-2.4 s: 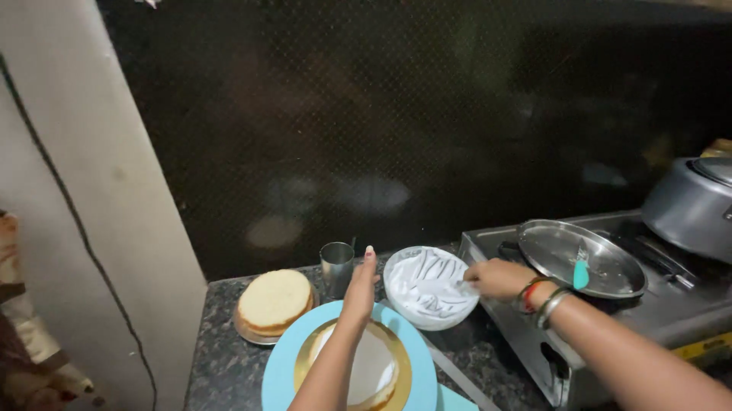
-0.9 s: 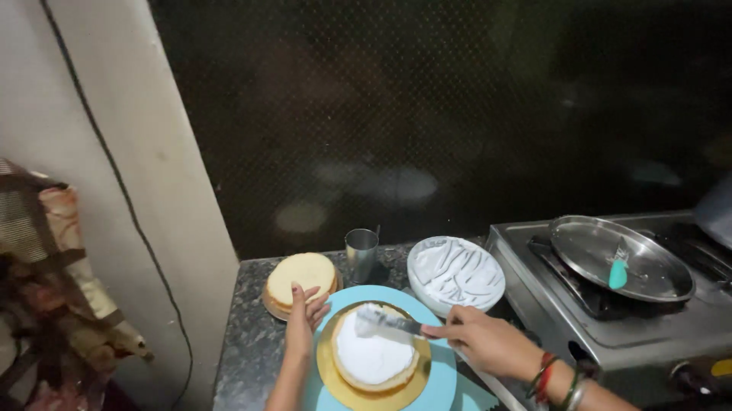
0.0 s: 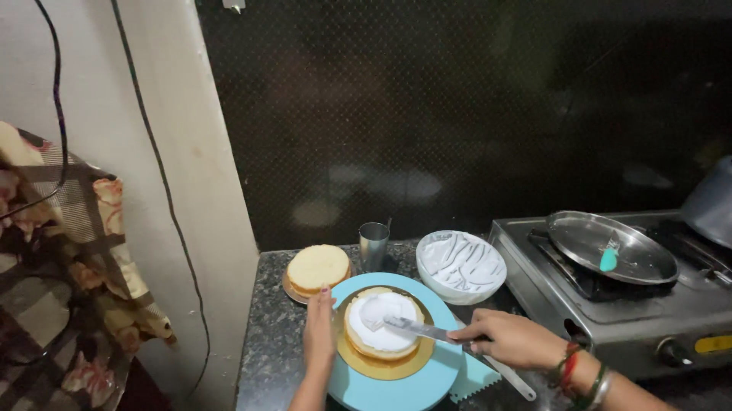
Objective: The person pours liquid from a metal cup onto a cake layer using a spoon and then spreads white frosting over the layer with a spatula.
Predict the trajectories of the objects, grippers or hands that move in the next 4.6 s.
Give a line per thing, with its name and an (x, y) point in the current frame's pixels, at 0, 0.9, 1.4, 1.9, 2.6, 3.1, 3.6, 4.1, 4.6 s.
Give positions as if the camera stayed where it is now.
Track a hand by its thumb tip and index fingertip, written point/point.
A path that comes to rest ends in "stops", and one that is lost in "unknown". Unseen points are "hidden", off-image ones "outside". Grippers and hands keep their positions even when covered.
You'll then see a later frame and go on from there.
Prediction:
metal icing spatula with black handle: (428, 331) (407, 312) (406, 332) (412, 327) (404, 305) (419, 303) (424, 307) (403, 309) (399, 312)
left hand: (324, 292)/(328, 295) (322, 301)/(333, 291) (323, 305)/(336, 295) (326, 308)/(331, 303) (328, 303)/(326, 306) (335, 300)/(328, 303) (328, 301)/(329, 307) (322, 304)/(322, 308) (329, 302)/(324, 304)
right hand: (475, 348)/(454, 336) (444, 332)/(428, 321) (453, 338)/(423, 328) (459, 345)/(432, 334) (439, 322)/(423, 311) (459, 317)/(433, 304) (461, 327)/(437, 315) (442, 323)/(416, 309) (439, 327)/(413, 318)

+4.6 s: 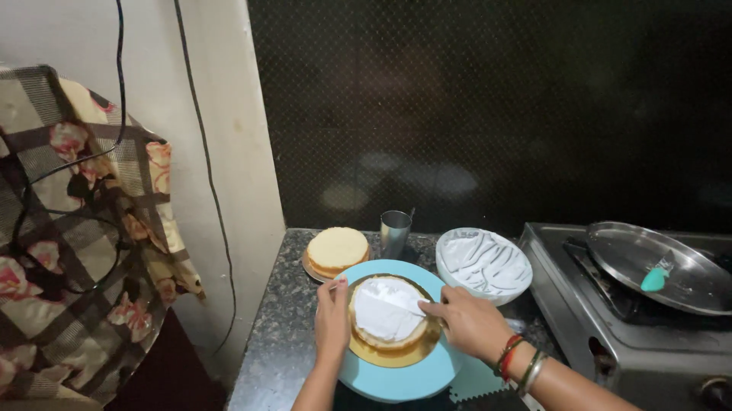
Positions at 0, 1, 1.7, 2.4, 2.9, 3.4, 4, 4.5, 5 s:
metal icing spatula with black handle: (407, 301) (412, 310) (441, 305) (427, 322) (410, 307) (416, 316) (430, 320) (420, 312) (512, 254)
left hand: (340, 281)/(336, 283) (341, 284)/(334, 285) (339, 278)/(338, 280) (347, 287)/(336, 297) (341, 281)/(342, 282) (341, 275)/(346, 275) (330, 280)/(332, 292) (335, 274)/(336, 283) (386, 235)/(386, 242)
right hand: (446, 322)/(421, 309) (454, 329)/(428, 316) (474, 333)/(454, 313) (468, 340)/(450, 326) (436, 326)/(430, 313) (464, 328)/(432, 316) (476, 345)/(451, 331) (463, 340)/(434, 324) (536, 263)/(523, 260)

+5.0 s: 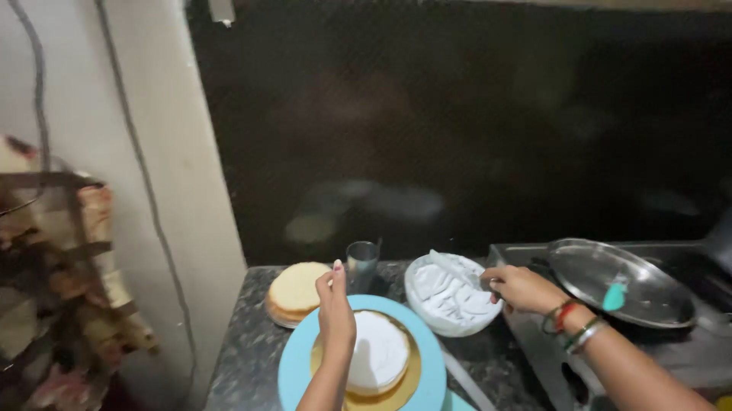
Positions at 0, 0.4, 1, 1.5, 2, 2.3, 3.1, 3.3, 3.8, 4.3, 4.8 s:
metal icing spatula with black handle: (465, 274) (482, 261) (452, 277) (449, 275) (455, 271) (457, 269) (443, 273) (416, 306) (421, 339) (404, 330) (377, 330)
left hand: (336, 268)/(338, 274) (392, 244)/(389, 255) (393, 237)/(396, 251) (392, 237)/(393, 251) (391, 238)/(400, 253) (392, 237)/(397, 256) (344, 255)/(347, 248) (304, 286)/(314, 275) (288, 327)/(298, 325) (296, 324)/(306, 327) (297, 320)/(301, 323)
right hand: (488, 282)/(476, 280) (500, 261)/(489, 262) (473, 267)/(465, 273) (466, 266)/(465, 273) (468, 264)/(459, 272) (470, 263)/(462, 266) (469, 276)/(457, 276) (453, 322)/(441, 316) (475, 340)/(442, 336) (442, 337)/(411, 326) (429, 347)/(392, 333)

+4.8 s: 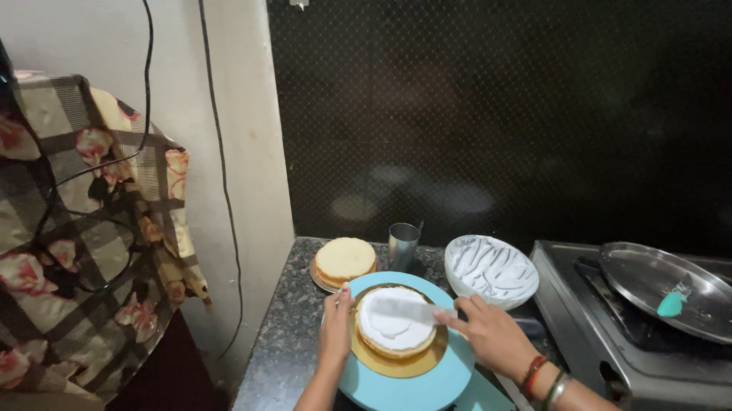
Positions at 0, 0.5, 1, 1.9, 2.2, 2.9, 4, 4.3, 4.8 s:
metal icing spatula with black handle: (419, 312) (417, 322) (427, 305) (434, 307) (424, 340) (421, 308) (422, 313) (436, 332) (420, 322)
left hand: (342, 290)/(344, 295) (345, 285)/(343, 290) (340, 283)/(340, 292) (343, 282)/(338, 292) (342, 283)/(337, 290) (350, 285)/(338, 289) (363, 284)/(350, 288) (357, 288)/(340, 303) (352, 284)/(348, 291)
right hand: (471, 336)/(434, 316) (456, 347)/(430, 331) (464, 331)/(443, 315) (475, 320)/(450, 308) (471, 356)/(442, 341) (455, 328)/(431, 312) (459, 340)/(433, 322) (485, 349)/(465, 337) (457, 345)/(438, 332)

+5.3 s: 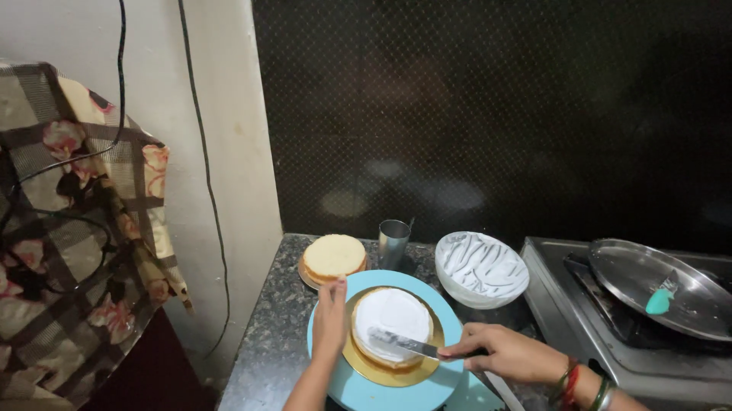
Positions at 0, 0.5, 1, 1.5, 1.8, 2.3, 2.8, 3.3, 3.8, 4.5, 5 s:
metal icing spatula with black handle: (419, 347) (423, 343) (405, 309) (442, 317) (411, 340) (394, 350) (422, 308) (446, 310) (491, 266) (502, 324) (508, 310)
left hand: (340, 284)/(338, 285) (328, 278)/(332, 274) (326, 280)/(328, 283) (337, 283)/(331, 294) (340, 285)/(334, 295) (331, 283)/(327, 299) (333, 285)/(324, 302) (338, 281)/(329, 293) (411, 259)/(384, 258) (479, 298)/(453, 258) (476, 281)/(462, 265)
right hand: (465, 363)/(442, 352) (470, 363)/(438, 347) (445, 323)/(417, 312) (484, 351)/(461, 338) (457, 362)/(432, 344) (441, 370)/(416, 357) (456, 336)/(437, 322) (478, 340)/(460, 321) (500, 309)/(498, 285) (524, 361)/(513, 341) (526, 349)/(520, 324)

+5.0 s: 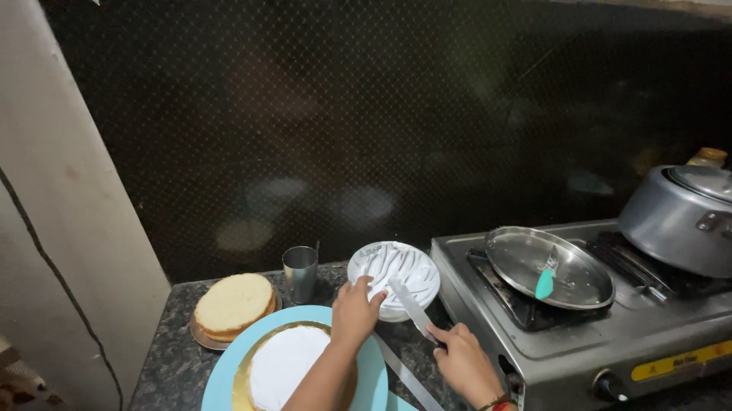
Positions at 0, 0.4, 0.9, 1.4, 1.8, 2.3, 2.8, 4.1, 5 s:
metal icing spatula with black handle: (419, 315) (416, 309) (418, 312) (416, 311) (424, 316) (428, 316) (453, 315) (398, 255) (348, 297)
bowl of white frosting: (393, 280) (393, 278) (393, 277) (392, 280) (388, 273) (383, 269) (380, 265) (357, 232) (285, 233)
left hand: (383, 293)/(369, 279) (365, 285)/(349, 283) (386, 313)/(358, 289) (386, 314)/(358, 289) (391, 305)/(357, 281) (387, 303)/(353, 276) (389, 298)/(350, 275) (308, 235)/(299, 211) (222, 246)/(213, 205)
right hand: (439, 351)/(432, 325) (434, 349)/(430, 323) (432, 350)/(428, 322) (431, 348)/(427, 323) (444, 353)/(436, 329) (444, 346)/(433, 333) (470, 327)/(459, 331) (419, 275)/(404, 278) (383, 316)/(367, 301)

